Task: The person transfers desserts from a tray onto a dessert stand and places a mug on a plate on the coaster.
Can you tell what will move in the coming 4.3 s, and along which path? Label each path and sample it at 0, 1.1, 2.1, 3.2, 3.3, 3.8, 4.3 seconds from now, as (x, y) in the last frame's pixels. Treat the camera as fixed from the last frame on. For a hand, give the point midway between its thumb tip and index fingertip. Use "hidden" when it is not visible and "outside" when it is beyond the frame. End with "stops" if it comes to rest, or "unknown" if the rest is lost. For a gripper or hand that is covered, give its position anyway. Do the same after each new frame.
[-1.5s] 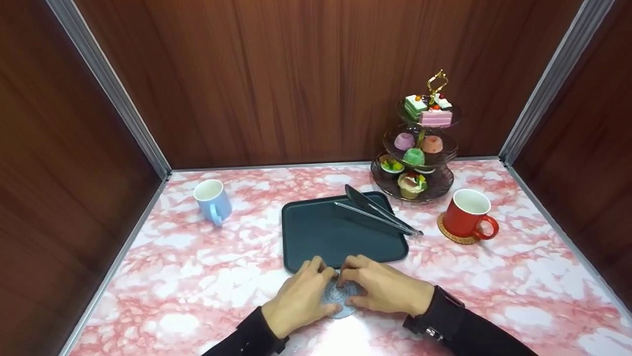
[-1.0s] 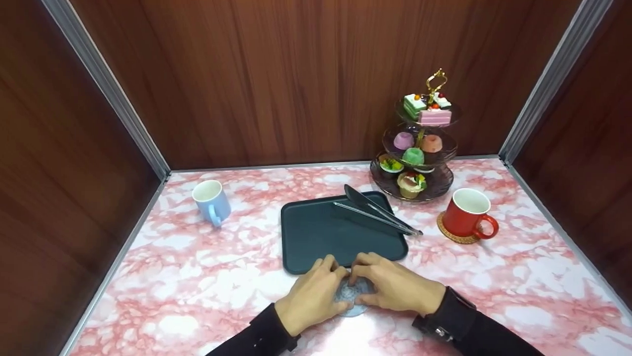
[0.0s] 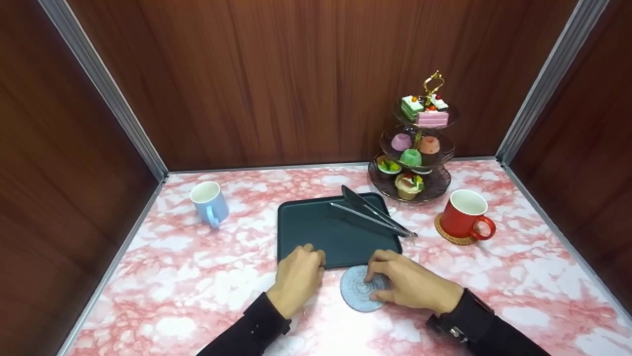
round light blue coaster: (363, 289) (398, 263) (409, 230) stops
dark green tray: (338, 230) (312, 223) stops
left hand: (325, 262) (295, 253) (299, 252) (283, 228) (276, 225) (237, 204) (223, 191)
right hand: (375, 287) (407, 261) (417, 236) (410, 228) (407, 227) (388, 227) (363, 233)

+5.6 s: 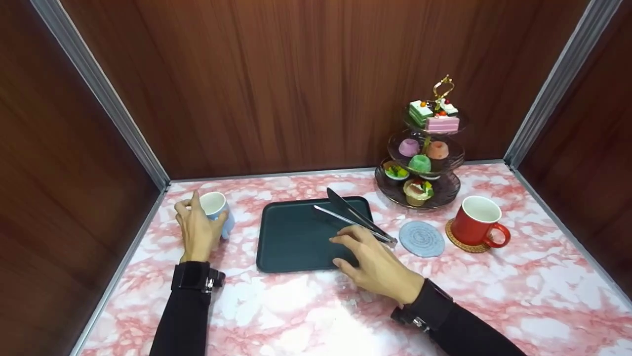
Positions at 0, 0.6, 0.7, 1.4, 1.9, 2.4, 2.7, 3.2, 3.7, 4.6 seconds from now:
light blue mug: (216, 214) (221, 219) (222, 219) (238, 221) (257, 222) (276, 228) (286, 231) (297, 235) (311, 240) (337, 240)
left hand: (217, 197) (224, 205) (225, 206) (242, 207) (264, 209) (285, 215) (294, 218) (305, 221) (317, 226) (339, 233)
right hand: (338, 248) (330, 242) (328, 241) (313, 239) (307, 240) (305, 248) (307, 253) (315, 259) (330, 262) (363, 259)

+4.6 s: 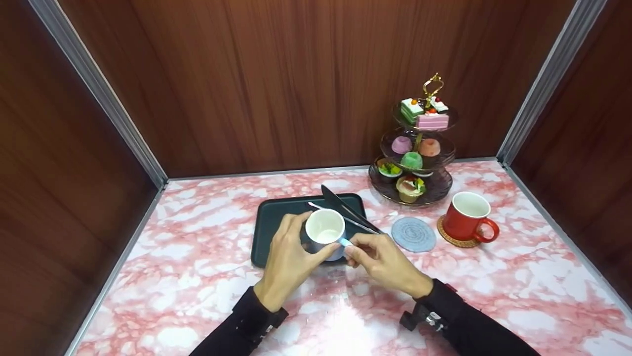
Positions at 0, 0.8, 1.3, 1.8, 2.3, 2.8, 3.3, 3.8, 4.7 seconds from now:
light blue mug: (326, 233) (363, 235) (378, 229) (389, 220) (403, 218) (410, 217) (416, 217) stops
left hand: (330, 228) (357, 233) (363, 240) (356, 241) (344, 241) (323, 239) (305, 235) (290, 233) (273, 239)
right hand: (353, 252) (393, 248) (408, 241) (419, 233) (430, 230) (436, 228) stops

